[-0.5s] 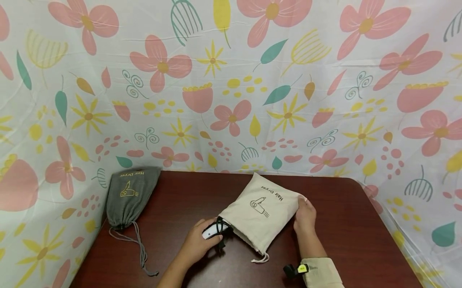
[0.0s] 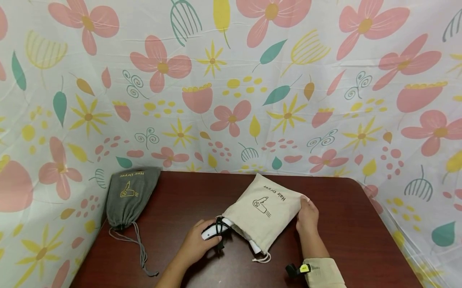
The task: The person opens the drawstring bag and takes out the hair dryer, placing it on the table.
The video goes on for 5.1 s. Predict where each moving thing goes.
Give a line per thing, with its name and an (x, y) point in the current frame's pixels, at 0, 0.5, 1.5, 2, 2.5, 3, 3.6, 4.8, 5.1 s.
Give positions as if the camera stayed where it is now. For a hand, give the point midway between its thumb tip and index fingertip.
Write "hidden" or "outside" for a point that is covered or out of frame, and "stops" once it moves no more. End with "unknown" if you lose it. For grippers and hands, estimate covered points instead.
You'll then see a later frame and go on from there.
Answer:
white hair dryer with black cord: (224, 225) (224, 224) (226, 226) (227, 226) (231, 228) (238, 232) (240, 231) (243, 235) (243, 234)
left hand: (227, 229) (226, 226) (229, 230) (231, 231) (230, 232) (228, 232) (227, 232) (231, 239) (231, 239)
right hand: (310, 195) (309, 196) (295, 190) (284, 193) (278, 196) stops

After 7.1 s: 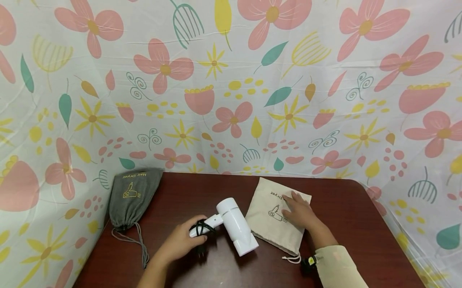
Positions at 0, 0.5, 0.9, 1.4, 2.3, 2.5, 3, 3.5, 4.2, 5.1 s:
beige drawstring bag: (279, 214) (281, 216) (280, 216) (280, 215) (282, 213) (285, 212) (294, 212) (301, 211) (309, 209) (318, 207)
white hair dryer with black cord: (226, 222) (218, 212) (213, 206) (208, 203) (205, 199) (204, 198) (202, 196) (200, 193) (198, 187) (197, 182)
left hand: (215, 228) (210, 222) (206, 219) (202, 217) (201, 214) (200, 214) (198, 213) (197, 210) (197, 203) (197, 198)
right hand: (290, 203) (292, 202) (285, 209) (277, 220) (279, 223) (282, 223) (292, 224) (302, 224) (312, 222) (322, 220)

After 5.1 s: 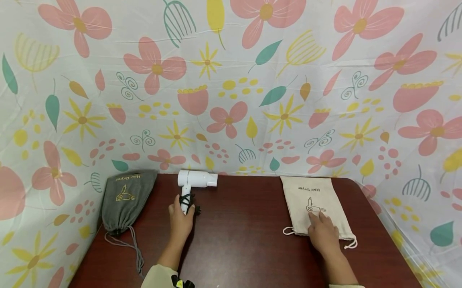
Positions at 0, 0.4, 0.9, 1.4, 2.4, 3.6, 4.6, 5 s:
left hand: (193, 200) (193, 198) (194, 197) (190, 198) (165, 201) (132, 205) (124, 214) (125, 216)

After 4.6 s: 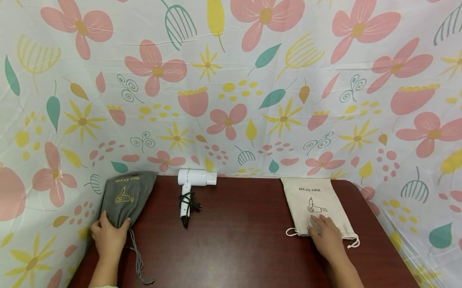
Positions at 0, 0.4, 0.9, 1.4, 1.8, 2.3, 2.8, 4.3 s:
gray drawstring bag: (125, 199) (125, 199) (125, 199) (126, 200) (125, 200) (125, 200) (128, 196) (160, 200)
left hand: (123, 215) (125, 218) (124, 217) (124, 218) (123, 219) (123, 219) (125, 217) (154, 217)
right hand: (318, 222) (317, 221) (315, 220) (313, 220) (312, 220) (310, 219) (306, 218) (295, 221)

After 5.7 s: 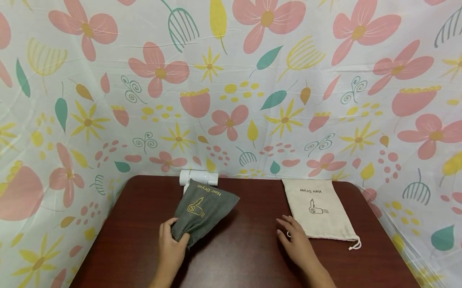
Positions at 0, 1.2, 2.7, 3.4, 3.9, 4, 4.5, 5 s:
gray drawstring bag: (199, 210) (221, 222) (234, 217) (238, 214) (239, 210) stops
left hand: (189, 226) (211, 236) (225, 231) (233, 227) (237, 226) (237, 225) (238, 229) (235, 238)
right hand: (285, 225) (270, 232) (253, 240) (248, 237) (251, 231) (252, 230) (255, 232) (248, 242)

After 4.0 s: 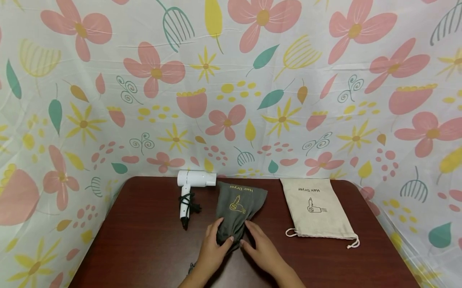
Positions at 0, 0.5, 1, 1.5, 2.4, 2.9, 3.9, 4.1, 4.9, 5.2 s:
left hand: (236, 226) (236, 229) (234, 238) (233, 238) (232, 236) (231, 235) (229, 232) stops
right hand: (250, 230) (254, 232) (247, 243) (244, 239) (244, 238) (244, 237) (249, 234) stops

